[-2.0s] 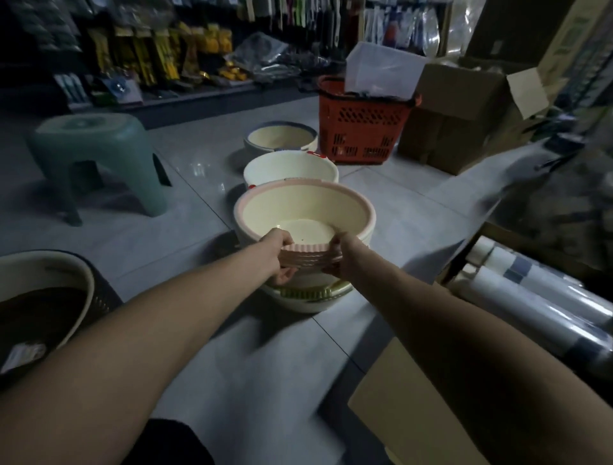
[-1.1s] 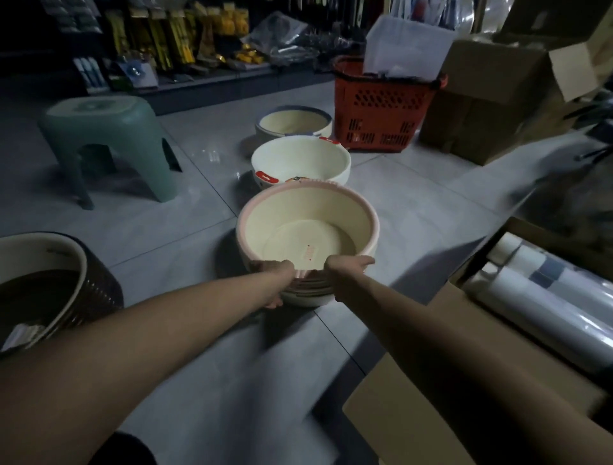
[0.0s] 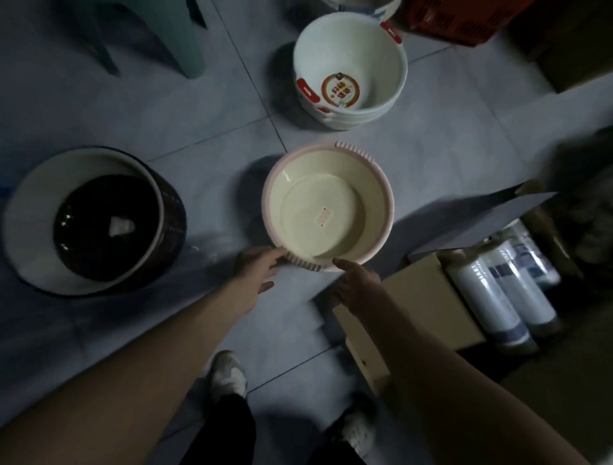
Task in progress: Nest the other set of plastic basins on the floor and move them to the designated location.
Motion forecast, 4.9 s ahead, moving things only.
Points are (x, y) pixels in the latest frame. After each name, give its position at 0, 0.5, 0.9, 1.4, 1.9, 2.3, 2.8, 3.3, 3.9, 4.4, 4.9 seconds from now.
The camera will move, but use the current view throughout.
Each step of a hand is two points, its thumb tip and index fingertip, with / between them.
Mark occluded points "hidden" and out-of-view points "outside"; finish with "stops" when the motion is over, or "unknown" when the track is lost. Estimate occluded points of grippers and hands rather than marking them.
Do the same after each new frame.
stack of pink-rimmed cream basins: (328, 206) (328, 206) (328, 206) (331, 202) (341, 164) (348, 60) outside outside outside (360, 2) (359, 41)
left hand: (284, 249)/(280, 250) (265, 168)/(263, 171) (277, 220)/(262, 224) (278, 233)/(278, 237) (295, 183)/(292, 189) (280, 78)/(280, 86) outside outside outside outside (316, 3)/outside
right hand: (333, 265)/(342, 270) (371, 237)/(376, 240) (333, 259)/(333, 263) (315, 263)/(323, 265) (340, 212)/(343, 216) (353, 114)/(350, 136) (361, 16)/(362, 23) (346, 25)/(357, 27) (330, 27)/(346, 60) (365, 36)/(383, 52) (377, 85)/(405, 80)

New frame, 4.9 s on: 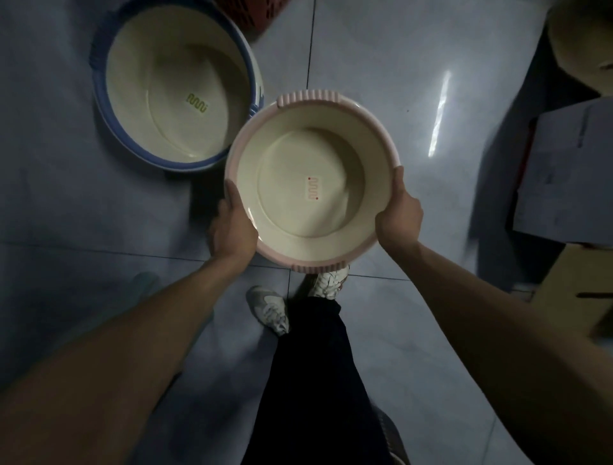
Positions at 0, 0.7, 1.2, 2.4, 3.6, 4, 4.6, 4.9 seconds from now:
stack of blue-rimmed cream basins: (176, 84) (176, 84) (176, 84) (181, 86) outside (238, 227) (325, 189) (322, 189)
left hand: (246, 215)/(227, 181) (224, 196)/(206, 159) (106, 137)/(105, 136) (121, 129)/(126, 134) outside (59, 233)/(85, 205) (213, 188)/(217, 176) (223, 184)/(219, 186)
right hand: (395, 213)/(406, 167) (341, 215)/(367, 164) (149, 174)/(162, 169) (175, 163)/(192, 165) outside (128, 353)/(173, 371) (257, 260)/(269, 257) (287, 273)/(298, 279)

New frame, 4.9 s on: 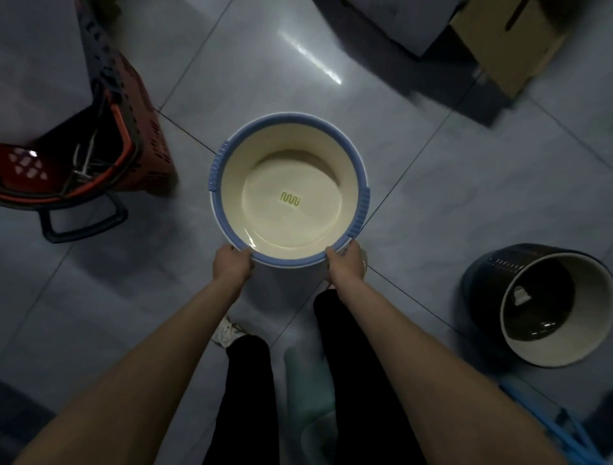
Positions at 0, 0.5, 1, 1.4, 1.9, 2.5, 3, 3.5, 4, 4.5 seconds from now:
stack of blue-rimmed cream basins: (289, 190) (288, 189) (291, 190) (299, 198) stops
stack of dark brown basins: (544, 305) (544, 305) (544, 305) (544, 305) (544, 305) (544, 305) (544, 305) (544, 305) (544, 305) (602, 288)
left hand: (248, 250)/(248, 252) (250, 238)/(227, 215) (246, 219)/(232, 213) (345, 224)/(339, 196) (497, 356)/(475, 323) (564, 350)/(539, 322) (511, 309)/(486, 291) (531, 282)/(509, 266) (562, 267)/(528, 257) (589, 274)/(552, 255)
right hand: (330, 246)/(341, 243) (341, 240)/(356, 216) (327, 253)/(334, 232) (410, 232)/(429, 228) outside/(605, 413) (597, 418)/(588, 416) (519, 357)/(514, 353) (556, 342)/(539, 333) (578, 324)/(556, 312) (610, 323)/(588, 314)

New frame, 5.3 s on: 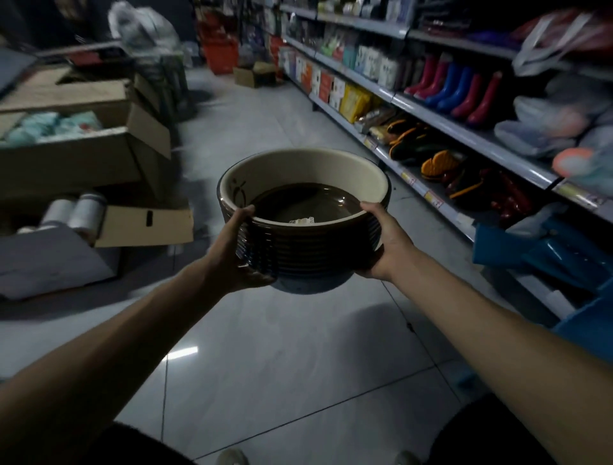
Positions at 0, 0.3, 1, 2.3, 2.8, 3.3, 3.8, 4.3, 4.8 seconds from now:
stack of dark brown basins: (305, 216) (273, 247) (109, 252) outside outside outside outside outside outside
left hand: (264, 212)/(260, 244) (216, 238)/(221, 272) (30, 279)/(63, 301) outside outside outside outside outside outside
right hand: (354, 206)/(350, 224) (340, 235)/(332, 252) (205, 239)/(195, 246) outside outside outside outside outside outside

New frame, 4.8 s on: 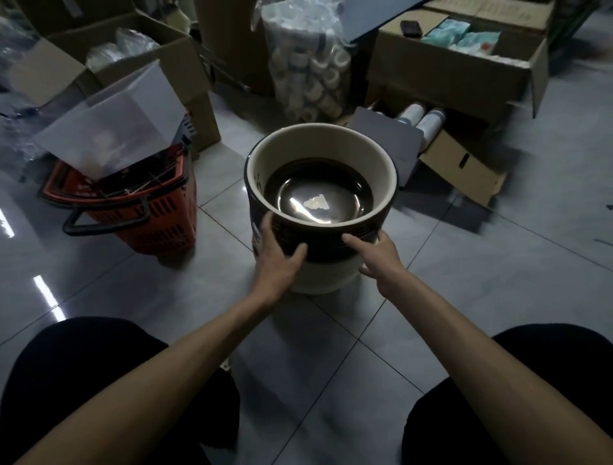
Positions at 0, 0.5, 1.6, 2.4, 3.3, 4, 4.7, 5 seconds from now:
stack of dark brown basins: (322, 190) (318, 188) (313, 190) (304, 199) stops
left hand: (306, 244)/(271, 208) (300, 217)/(264, 208) (275, 235)/(287, 252) (272, 246)/(273, 256) (269, 309)/(278, 315) (277, 277)/(285, 283) (273, 272)/(283, 283) (269, 265)/(280, 278)
right hand: (343, 235)/(365, 223) (365, 209)/(371, 210) (383, 210)/(351, 226) (361, 231)/(348, 247) (349, 302)/(345, 306) (339, 272)/(332, 277) (338, 271)/(331, 280) (347, 259)/(348, 271)

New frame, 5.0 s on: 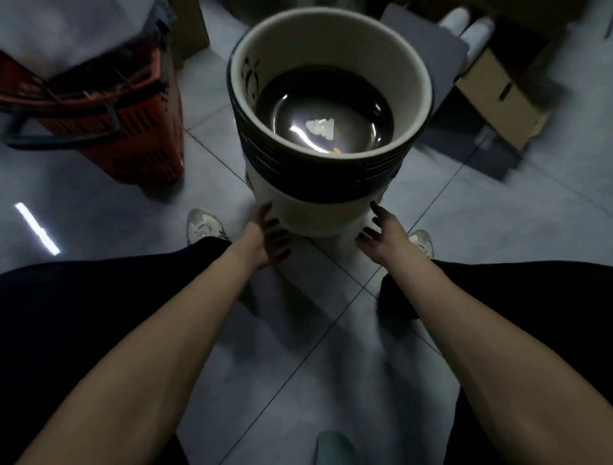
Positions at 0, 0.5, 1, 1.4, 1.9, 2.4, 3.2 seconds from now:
stack of dark brown basins: (329, 105) (329, 105) (329, 105) (329, 105) (325, 80) (328, 25) (326, 47)
left hand: (275, 203)/(287, 220) (254, 156)/(266, 186) (260, 150)/(268, 181) (252, 142)/(243, 163) (299, 110)/(258, 98) (310, 49)/(278, 52) (261, 80)/(266, 99)
right hand: (367, 203)/(365, 217) (425, 167)/(422, 168) (454, 178)/(445, 182) (410, 161)/(414, 179) (360, 137)/(381, 121) (365, 76)/(376, 67) (382, 76)/(375, 93)

